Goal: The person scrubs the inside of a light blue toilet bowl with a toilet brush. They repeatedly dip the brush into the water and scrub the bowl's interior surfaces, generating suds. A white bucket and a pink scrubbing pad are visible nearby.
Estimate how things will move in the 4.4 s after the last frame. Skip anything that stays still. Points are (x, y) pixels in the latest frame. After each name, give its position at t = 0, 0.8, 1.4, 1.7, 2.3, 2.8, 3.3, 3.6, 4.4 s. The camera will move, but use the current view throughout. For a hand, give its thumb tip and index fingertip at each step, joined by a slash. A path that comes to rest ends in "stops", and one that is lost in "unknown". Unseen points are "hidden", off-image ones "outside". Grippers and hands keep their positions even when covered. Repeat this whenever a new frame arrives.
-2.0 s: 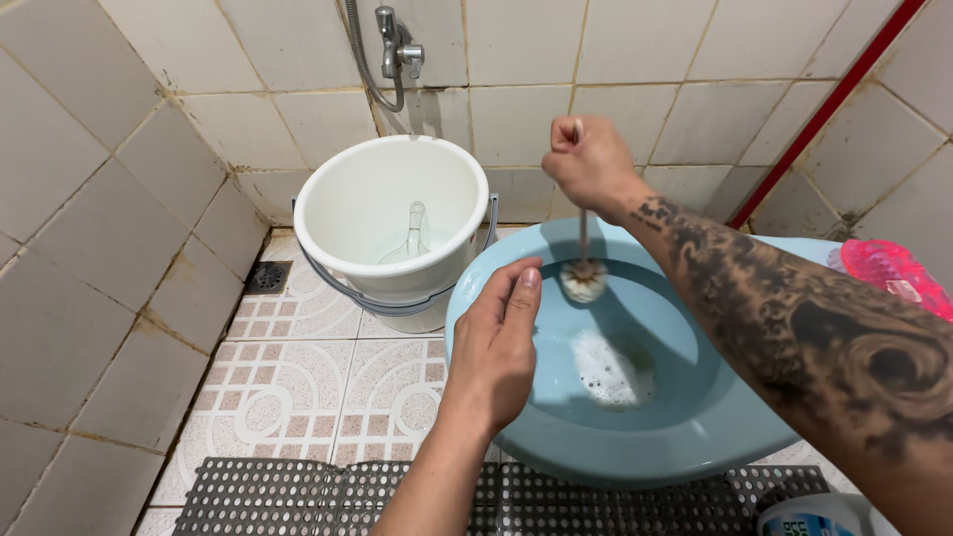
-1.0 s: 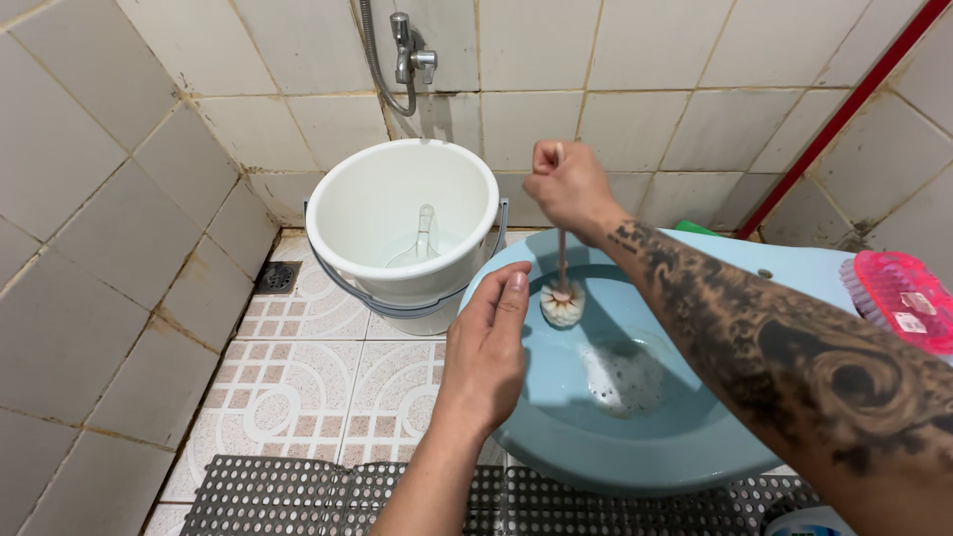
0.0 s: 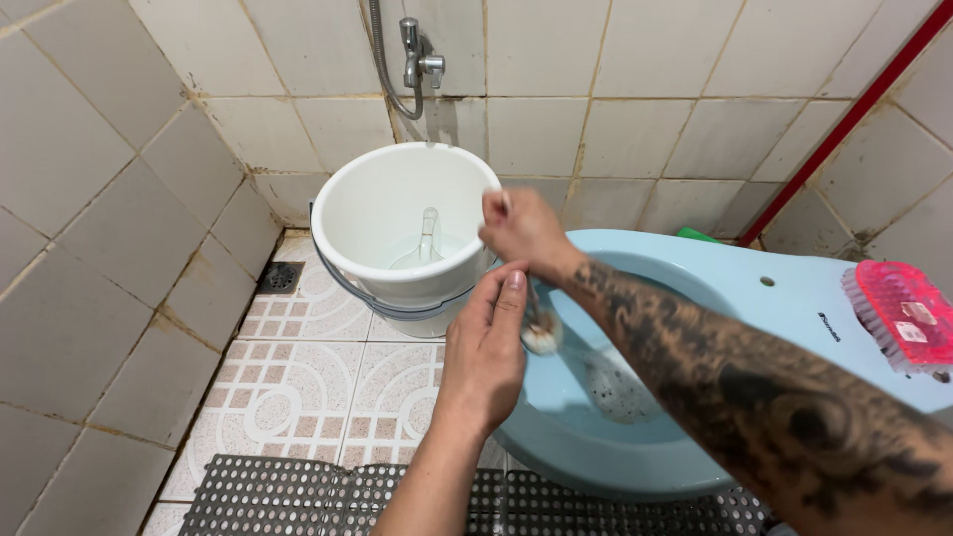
toilet brush with pale pink handle and white bristles: (535, 302) (522, 322) (596, 408) (635, 396) (677, 409) (703, 400) (708, 395) (683, 384) (709, 365)
left hand: (513, 275)/(525, 268) (496, 277)/(509, 278) (514, 285)/(528, 280) (528, 297)/(539, 292) (554, 303)/(563, 299) (558, 303)/(564, 305) (564, 302)/(570, 303) stops
right hand: (490, 232)/(508, 231) (506, 337)/(504, 340) (584, 403)/(633, 416) (629, 361)/(677, 369) (673, 363)/(723, 369) (698, 344)/(764, 357) (680, 334)/(751, 349) (685, 315)/(708, 371) (675, 330)/(742, 350)

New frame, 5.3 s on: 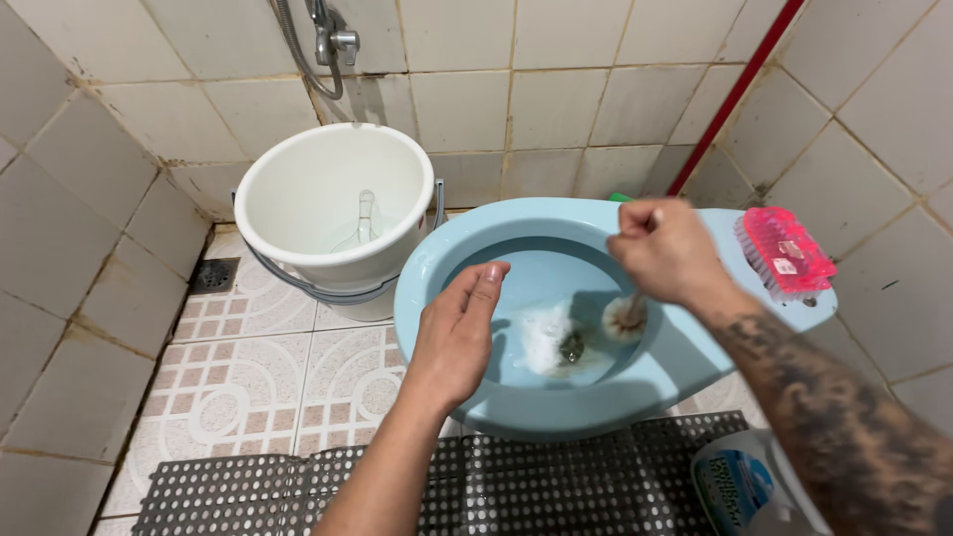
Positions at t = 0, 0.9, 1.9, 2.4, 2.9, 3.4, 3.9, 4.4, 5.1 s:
toilet brush with pale pink handle and white bristles: (636, 299) (620, 275) (584, 257) (574, 242) (555, 254) (516, 238) (514, 255) (509, 252) (473, 264)
left hand: (491, 268)/(503, 271) (482, 262)/(496, 265) (483, 260)/(493, 261) (478, 256)/(490, 258) (478, 258)/(489, 261) (474, 261)/(486, 263) (446, 250)/(457, 251) (437, 249)/(450, 251) (435, 251)/(452, 260)
right hand: (619, 247)/(654, 253) (601, 205)/(624, 209) (551, 197)/(570, 196) (540, 175)/(556, 177) (521, 188)/(539, 190) (474, 186)/(495, 180) (463, 205)/(480, 199) (458, 199)/(477, 195) (425, 211)/(446, 208)

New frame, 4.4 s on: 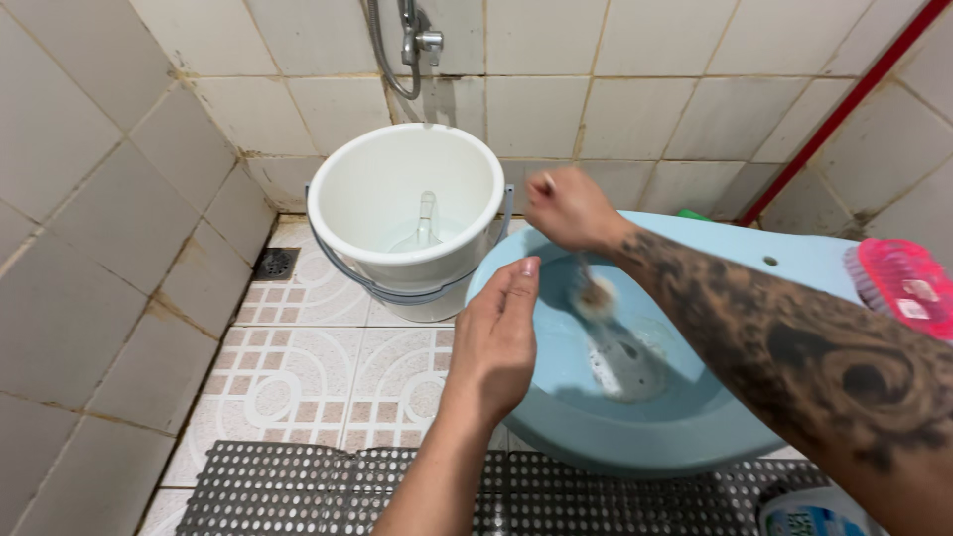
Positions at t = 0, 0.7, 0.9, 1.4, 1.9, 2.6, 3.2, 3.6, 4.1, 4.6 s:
toilet brush with pale pink handle and white bristles: (582, 268) (542, 278) (585, 310) (586, 329) (592, 332) (606, 355) (624, 381) (628, 366) (678, 371) (675, 372)
left hand: (527, 263)/(531, 265) (524, 265)/(533, 275) (516, 264)/(526, 274) (511, 260)/(528, 269) (491, 256)/(507, 264) (550, 274)/(553, 281) (558, 281)/(565, 285) (580, 286)/(584, 287) stops
right hand: (533, 210)/(554, 206) (497, 219)/(521, 218) (511, 264)/(540, 253) (511, 276)/(518, 281) (558, 298)/(597, 304) (560, 351)/(605, 361) (597, 380)/(647, 386) (607, 366)/(650, 371) (663, 345)/(709, 355) (654, 342)/(698, 348)

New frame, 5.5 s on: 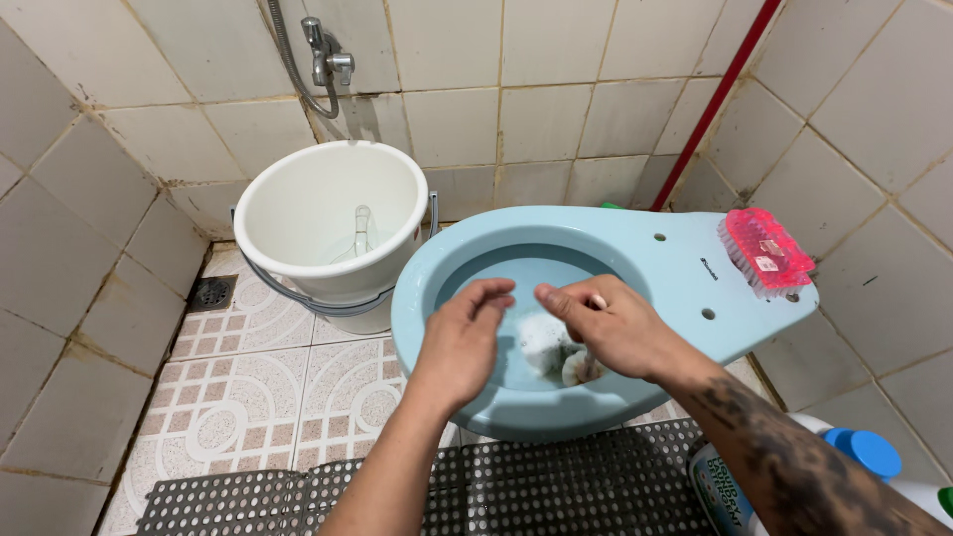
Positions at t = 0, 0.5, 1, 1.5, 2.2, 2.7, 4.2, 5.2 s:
toilet brush with pale pink handle and white bristles: (585, 351) (530, 335) (469, 355) (481, 342) (480, 353) (537, 348) (558, 342) (590, 317)
left hand: (496, 301)/(508, 287) (536, 342)/(526, 285) (480, 307)/(468, 371) (446, 283)/(438, 325) (441, 304)/(433, 342) (529, 321)/(509, 355) (572, 348)/(555, 372) (640, 330)/(631, 358)
right hand: (546, 289)/(591, 334) (502, 294)/(515, 311) (575, 272)/(591, 269) (576, 330)/(595, 319) (587, 333)/(605, 326) (614, 288)/(620, 296) (650, 233)/(619, 234) (641, 230)/(607, 235)

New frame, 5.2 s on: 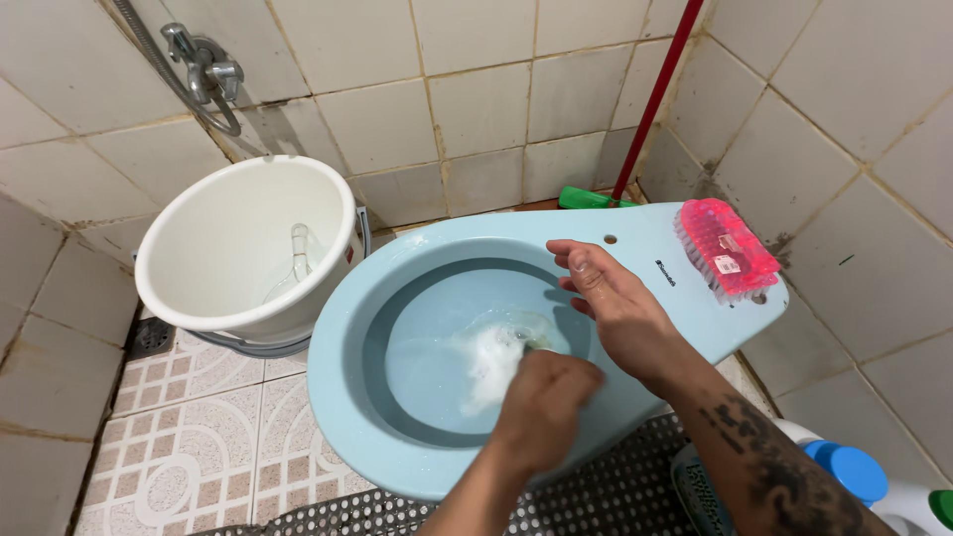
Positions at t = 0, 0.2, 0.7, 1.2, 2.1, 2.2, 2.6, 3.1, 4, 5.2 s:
toilet brush with pale pink handle and white bristles: (533, 360) hidden hidden hidden (465, 383) (470, 382) (430, 421) (428, 420) (423, 408) (418, 376)
left hand: (590, 375)/(583, 406) (615, 370)/(603, 385) (557, 390)/(529, 424) (544, 388)/(509, 423) (500, 420)/(469, 447) (514, 417)/(483, 441) (468, 469)/(446, 490) (443, 452)/(411, 487) (465, 455)/(446, 478) (465, 423)/(445, 446)
right hand: (581, 254)/(548, 254) (582, 254)/(548, 254) (589, 252)/(550, 254) (576, 260)/(537, 263) (533, 290)/(517, 260) (529, 295)/(516, 261) (518, 311)/(513, 273) (526, 305)/(517, 273) (526, 308)/(514, 281) (516, 312)/(506, 290)

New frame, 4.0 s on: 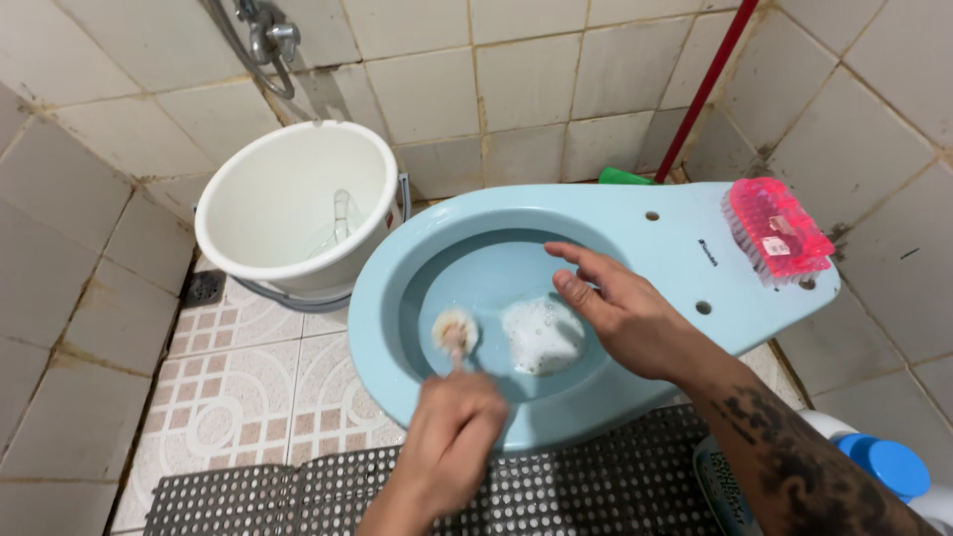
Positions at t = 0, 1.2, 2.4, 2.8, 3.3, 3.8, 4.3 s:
toilet brush with pale pink handle and white bristles: (457, 360) (454, 331) (484, 342) (495, 339) (498, 348) (462, 365) (411, 314)
left hand: (494, 406)/(475, 426) (496, 378)/(475, 397) (533, 392)/(526, 399) (540, 381)/(532, 390) (524, 376)/(515, 404) (518, 427)/(506, 440) (370, 289)/(388, 326)
right hand: (563, 272)/(551, 249) (553, 276)/(542, 258) (564, 256)/(538, 247) (581, 240)/(546, 231) (577, 242)/(539, 237) (571, 245)/(538, 242) (584, 248)/(549, 246)

